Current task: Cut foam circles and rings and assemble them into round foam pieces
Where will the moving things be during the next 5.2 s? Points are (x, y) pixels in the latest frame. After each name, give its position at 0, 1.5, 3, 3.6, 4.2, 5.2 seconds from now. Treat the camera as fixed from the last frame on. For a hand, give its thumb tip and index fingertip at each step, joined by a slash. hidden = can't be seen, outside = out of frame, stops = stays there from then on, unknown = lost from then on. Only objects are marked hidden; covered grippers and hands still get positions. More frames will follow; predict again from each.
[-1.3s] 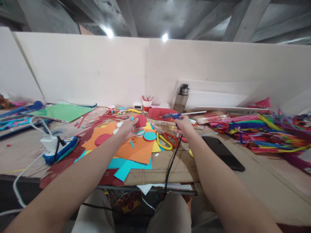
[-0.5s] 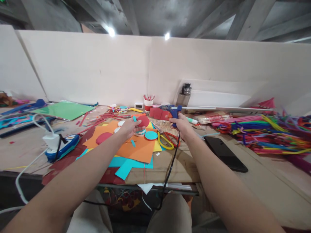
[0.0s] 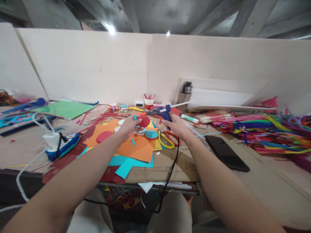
blue hot glue gun: (165, 113) (163, 113) (177, 126) stops
red foam circle: (144, 121) (144, 122) (150, 132) (152, 131) (152, 132) (149, 129)
small teal foam strip: (135, 118) (136, 118) (152, 121) (156, 122) (155, 124) (153, 120)
left hand: (143, 119)/(142, 118) (144, 120)/(144, 119) (154, 131)/(153, 128) (154, 127)/(153, 127) (155, 129)/(155, 128) (153, 124)/(152, 126)
right hand: (162, 120)/(162, 117) (161, 121)/(161, 114) (146, 122)/(147, 121) (159, 117)/(159, 118) (158, 119)/(157, 119) (154, 122)/(155, 123)

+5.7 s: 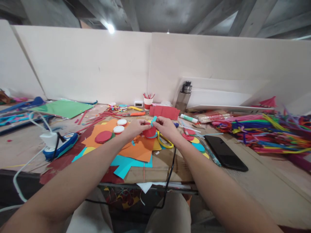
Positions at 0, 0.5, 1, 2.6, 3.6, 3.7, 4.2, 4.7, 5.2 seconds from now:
red foam circle: (150, 130) (148, 128) (148, 129) (156, 123) (158, 122) (157, 122) (158, 122) (148, 119) (147, 120)
small teal foam strip: (154, 121) (151, 118) (150, 118) (158, 114) (157, 112) (155, 112) (152, 111) (148, 110) (147, 109)
white-rimmed teal round piece: hidden hidden hidden hidden (146, 127) (146, 127) (147, 124) (146, 123) (146, 119)
right hand: (153, 123)/(157, 126) (152, 122)/(152, 122) (151, 125)/(154, 129) (159, 120)/(161, 122) (156, 122)/(159, 122) (156, 122)/(159, 122) (156, 122)/(157, 121) (152, 124)/(148, 124) (153, 120)/(155, 116)

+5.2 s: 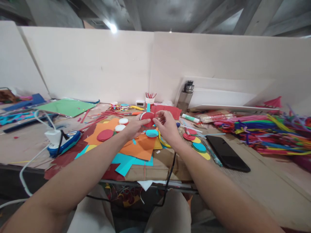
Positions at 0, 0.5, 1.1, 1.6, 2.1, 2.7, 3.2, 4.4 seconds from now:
small teal foam strip: (149, 108) (151, 111) (150, 111) (151, 113) (153, 109) (157, 109) (160, 110) (157, 108)
left hand: (152, 120)/(152, 115) (153, 124)/(154, 118) (154, 125)/(154, 120) (155, 126)/(155, 121) (145, 110)/(153, 118) (144, 108)/(151, 107) (151, 115)/(151, 106) (151, 117)/(152, 114)
right hand: (155, 119)/(156, 116) (154, 120)/(156, 119) (154, 120)/(156, 122) (154, 121)/(157, 123) (155, 118)/(157, 119) (156, 116)/(158, 119) (158, 116)/(161, 119) (158, 116)/(159, 117)

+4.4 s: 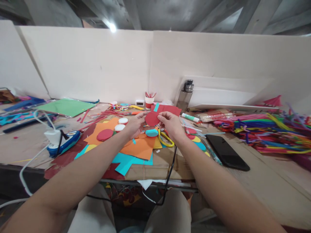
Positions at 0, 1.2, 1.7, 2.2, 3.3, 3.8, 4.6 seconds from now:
small teal foam strip: (156, 107) (157, 107) (158, 107) (155, 108) (152, 110) (155, 113) (157, 114)
left hand: (150, 116)/(152, 113) (151, 116)/(152, 113) (151, 116)/(152, 113) (152, 117)/(152, 115) (154, 117)/(153, 117) (154, 118)/(156, 119) (154, 118)/(157, 118)

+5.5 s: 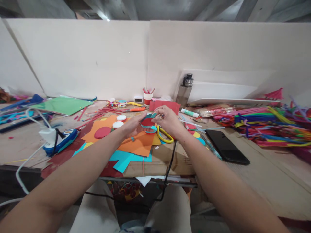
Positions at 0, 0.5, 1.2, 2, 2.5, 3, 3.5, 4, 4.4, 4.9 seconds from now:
red foam circle: (148, 121) (149, 121) (151, 123) (148, 119) (150, 120) (150, 121) (136, 110) (135, 111) (137, 113) (139, 113)
small teal foam strip: (153, 116) (155, 113) (153, 115) (148, 107) (150, 109) (151, 109) (133, 101) (132, 101) (134, 102) (136, 103)
white-rimmed teal round piece: (148, 120) (149, 120) (150, 123) (147, 118) (150, 120) (149, 120) (136, 111) (136, 112) (137, 113) (139, 114)
left hand: (148, 111)/(155, 115) (148, 111)/(155, 115) (156, 126)/(157, 122) (152, 120)/(152, 115) (154, 117)/(152, 117) (155, 120)/(155, 118) (136, 107)/(138, 108) (137, 110)/(137, 108) (139, 111)/(139, 110) (141, 112)/(141, 111)
right hand: (152, 120)/(153, 119) (153, 119)/(155, 119) (154, 120)/(155, 119) (153, 118)/(152, 117) (154, 116)/(154, 117) (152, 118)/(152, 120) (155, 116)/(155, 117) (141, 130)/(135, 129) (136, 138)/(130, 141) (144, 126)/(141, 128)

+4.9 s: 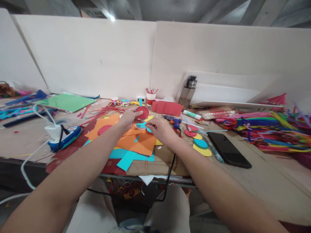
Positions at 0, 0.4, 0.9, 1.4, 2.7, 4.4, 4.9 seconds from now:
small teal foam strip: (137, 139) hidden hidden hidden (154, 117) hidden hidden
right hand: (147, 126)/(144, 128) (137, 141)/(133, 141) (141, 141)/(138, 141) (142, 142)/(139, 140) (154, 120)/(152, 118) (170, 124)/(170, 120) (174, 117)/(172, 119)

